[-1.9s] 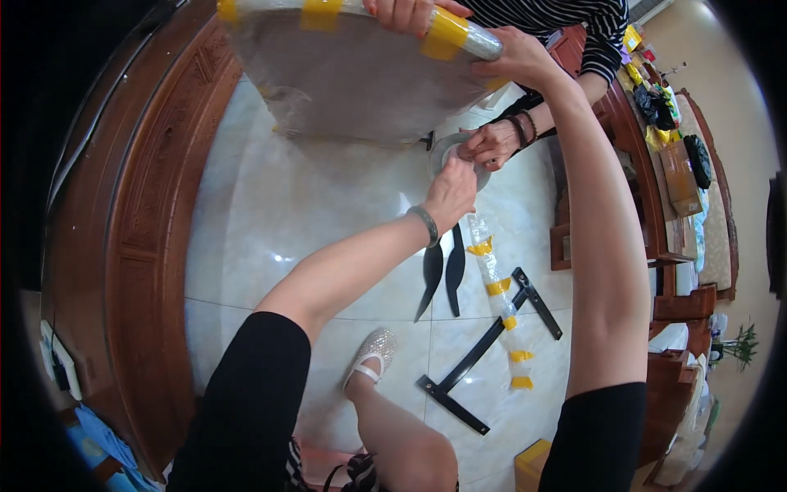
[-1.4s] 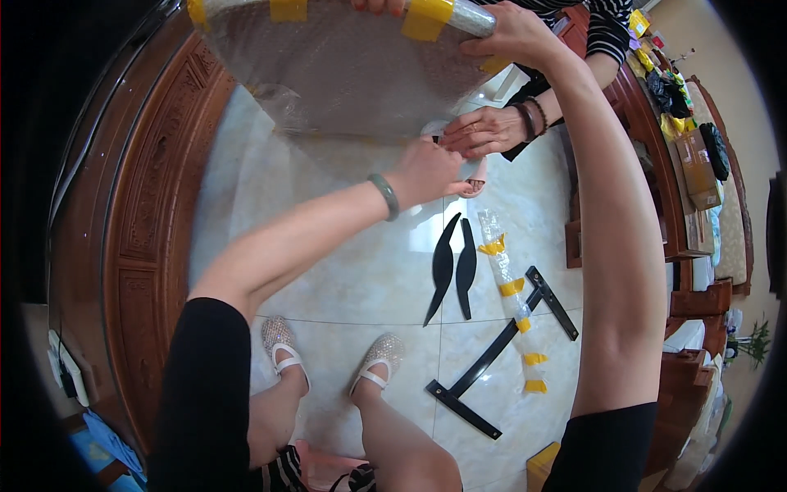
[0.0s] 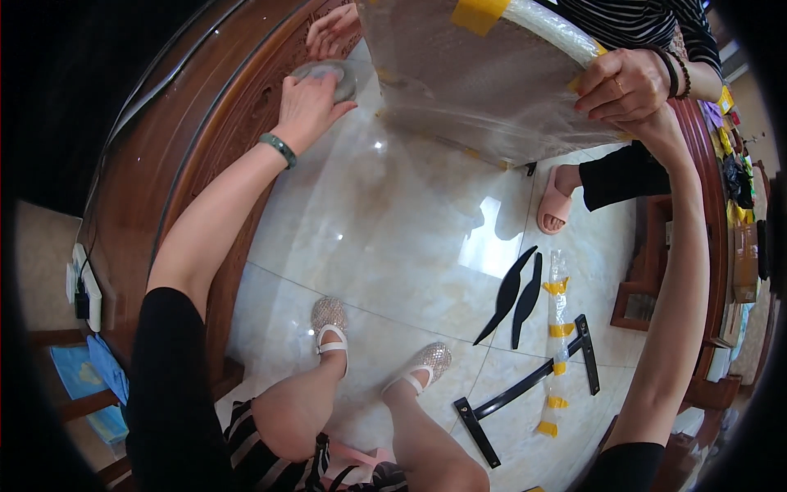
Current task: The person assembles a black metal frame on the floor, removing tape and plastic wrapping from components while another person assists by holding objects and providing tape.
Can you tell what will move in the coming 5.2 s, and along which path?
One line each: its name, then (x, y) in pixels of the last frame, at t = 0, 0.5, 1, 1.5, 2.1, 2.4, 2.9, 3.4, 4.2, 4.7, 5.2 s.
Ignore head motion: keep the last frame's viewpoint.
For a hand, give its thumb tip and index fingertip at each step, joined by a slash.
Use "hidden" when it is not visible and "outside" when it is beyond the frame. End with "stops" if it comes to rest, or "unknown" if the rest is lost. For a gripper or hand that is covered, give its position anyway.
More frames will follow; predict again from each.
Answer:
roll of clear tape: (327, 81) (346, 60) (345, 39) hidden hidden hidden (560, 247) stops
bubble-wrapped panel bundled with black metal frame: (480, 81) (478, 89) (479, 89) (471, 86) (487, 141) (502, 115) (477, 100) (492, 110) (483, 122) (476, 150) (467, 193)
left hand: (351, 108)/(336, 85) (367, 72)/(343, 61) (366, 64)/(358, 43) (351, 56)/(356, 70) (327, 19)/(356, 35) (336, 22)/(369, 33) (338, 20)/(366, 46) (339, 30)/(365, 47) (341, 50)/(365, 66) (338, 92)/(359, 106) (319, 167)/(346, 185)
right hand: (615, 118)/(619, 101) (614, 124)/(620, 112) (616, 130)/(624, 117) (612, 140)/(621, 125) (604, 161)/(610, 135) (674, 182)/(660, 169) (653, 173)/(637, 165) (655, 188)/(638, 178) (645, 211)/(636, 204) (637, 238)/(628, 225) (613, 288)/(603, 274)

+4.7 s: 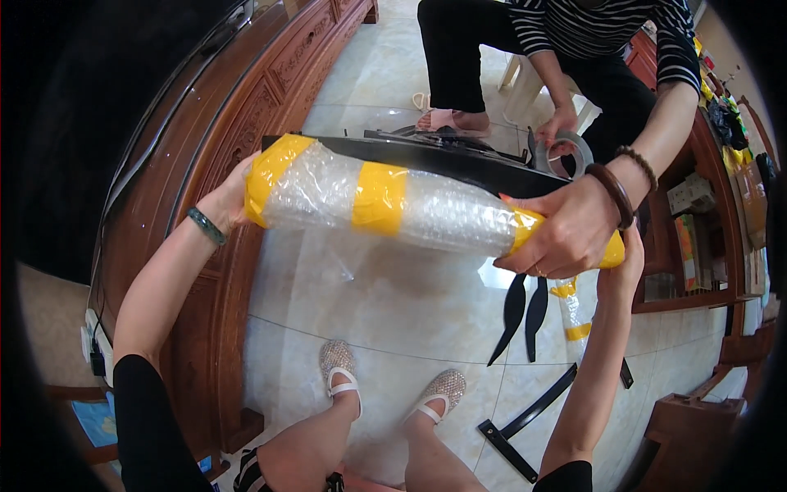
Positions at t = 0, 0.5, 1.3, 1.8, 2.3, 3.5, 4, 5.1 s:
bubble-wrapped panel bundled with black metal frame: (430, 172) (437, 217) (443, 245) (442, 251) (443, 257) (442, 254) (441, 257) (438, 260)
left hand: (288, 145)/(310, 155) (290, 220)/(320, 232) (295, 279)/(323, 286) (302, 285)/(330, 295) (302, 287)/(329, 296) (305, 290)/(332, 299) stops
right hand: (635, 219)/(622, 208) (621, 280)/(608, 267) (592, 326)/(580, 310) (587, 335)/(569, 317) (582, 336)/(567, 319) (578, 339)/(564, 321) (578, 341)/(564, 322) (573, 341)/(555, 323)

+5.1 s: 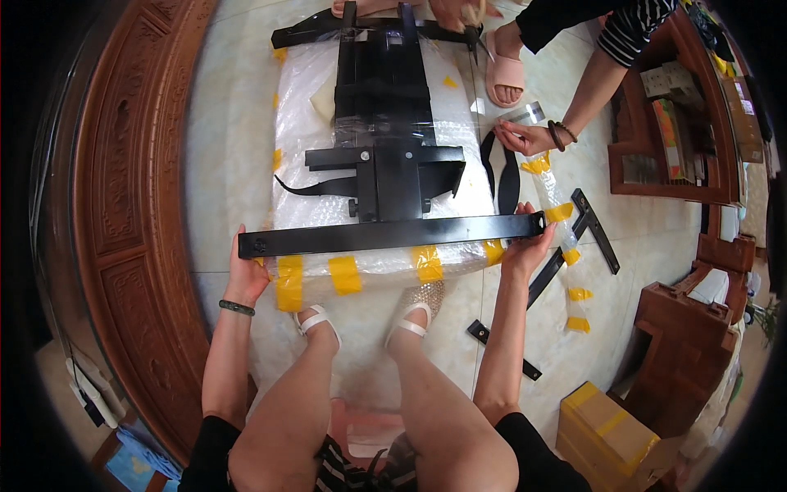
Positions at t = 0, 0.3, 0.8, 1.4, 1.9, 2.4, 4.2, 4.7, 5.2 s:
black H-shaped metal frame: (542, 279) (542, 279) (542, 279) (542, 279) (542, 279) (542, 279) (549, 276) (558, 283) (594, 338)
left hand: (242, 226)/(271, 228) (242, 226)/(271, 229) (242, 226)/(273, 228) (242, 227)/(272, 228) (254, 237)/(279, 234) (259, 236)/(282, 234) (250, 235)/(259, 234) (237, 237)/(246, 237) (243, 261)/(250, 243)

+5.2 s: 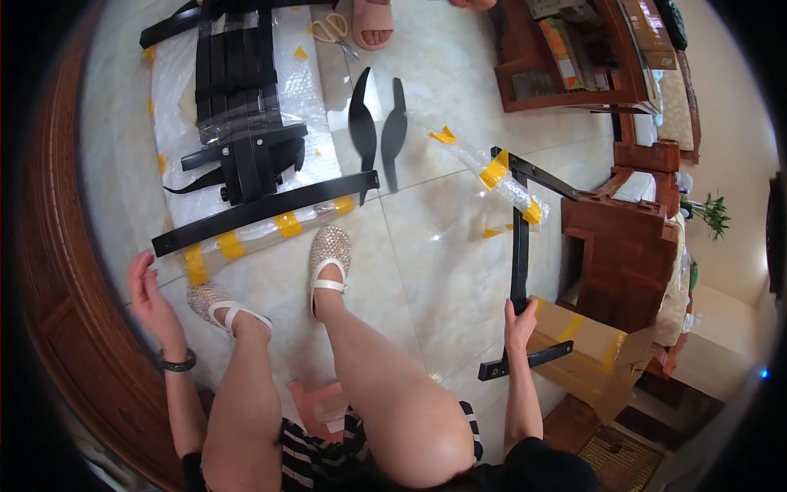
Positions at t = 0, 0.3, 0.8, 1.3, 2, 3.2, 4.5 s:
black H-shaped metal frame: (520, 252) (523, 253) (481, 277) (509, 297) (499, 257) (193, 107) (190, 118)
bubble wrap strip with yellow tape: (496, 176) (496, 176) (482, 147) (459, 132) (452, 262) (410, 238) (410, 238)
left hand: (152, 270)/(153, 250) (374, 217)/(393, 203) (439, 94)/(425, 80) (398, 102)/(380, 101) (407, 280)/(413, 271) (205, 230)/(209, 215) (200, 231)/(200, 231)
right hand: (510, 302)/(524, 303) (514, 322)/(530, 319) (498, 347)/(514, 338) (509, 354)/(523, 352) (499, 332)/(514, 325) (227, 171)/(248, 151) (205, 173)/(215, 146)

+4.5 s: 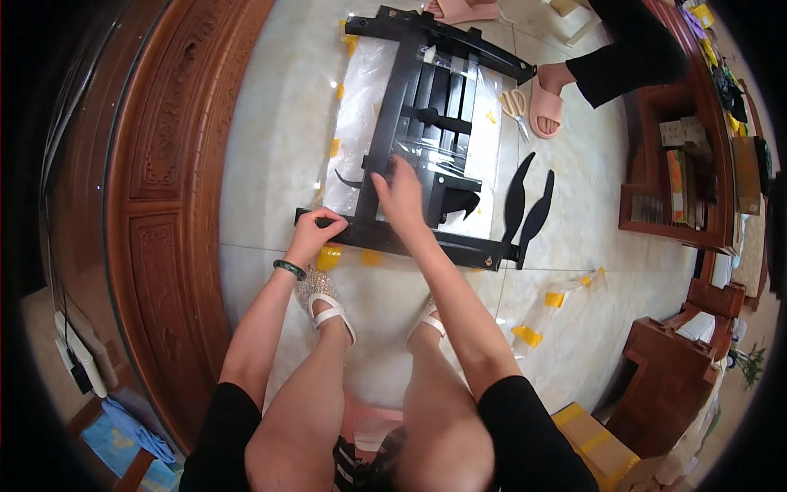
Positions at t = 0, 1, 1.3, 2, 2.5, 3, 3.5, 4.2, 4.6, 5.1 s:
black H-shaped metal frame: (387, 123) (387, 108) (388, 93) (384, 94) (381, 96) (378, 100) (374, 115) (376, 90) (377, 101) (372, 104)
left hand: (346, 224)/(345, 223) (349, 230)/(345, 207) (355, 201)/(349, 178) (351, 199)/(346, 175) (353, 203)/(345, 180) (348, 217)/(343, 192) (349, 219)/(348, 193) (346, 194)/(342, 175) (340, 226)/(339, 205) (337, 251)/(341, 228)
right hand: (379, 178)/(397, 159) (445, 245)/(441, 220) (447, 221)/(446, 193) (444, 217)/(442, 189) (443, 220)/(442, 193) (438, 232)/(437, 205) (437, 231)/(435, 206) (436, 212)/(434, 185) (442, 238)/(437, 215) (444, 253)/(436, 235)

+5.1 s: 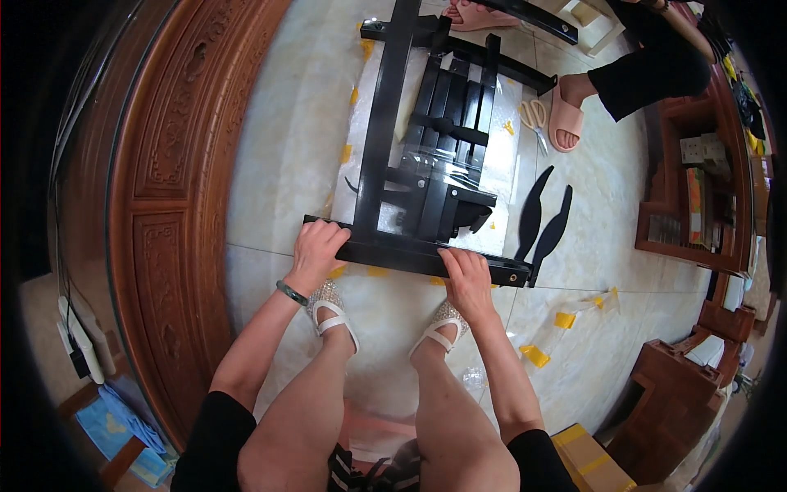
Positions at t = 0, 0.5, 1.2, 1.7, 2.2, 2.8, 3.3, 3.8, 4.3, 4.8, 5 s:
black H-shaped metal frame: (385, 111) (390, 134) (384, 140) (388, 133) (383, 136) (389, 147) (391, 147) (386, 143) (397, 123) (391, 131) (392, 134)
curved black plastic armrest: (531, 215) (531, 215) (531, 215) (531, 215) (523, 215) (444, 330) (456, 251) (503, 254) stops
left hand: (344, 259)/(348, 236) (348, 263)/(352, 240) (347, 255)/(350, 231) (350, 248)/(352, 223) (379, 262)/(401, 231) (387, 266)/(408, 240) (394, 270)/(413, 242) (387, 259)/(404, 237) (397, 263)/(413, 232) stops
right hand: (452, 268)/(445, 250) (449, 277)/(442, 255) (449, 270)/(439, 248) (442, 265)/(447, 234) (520, 230)/(535, 229) (463, 335)/(458, 322) (431, 265)/(427, 242) (444, 311)/(454, 286) (438, 267)/(447, 243) (451, 265)/(457, 243) (448, 270)/(457, 249)

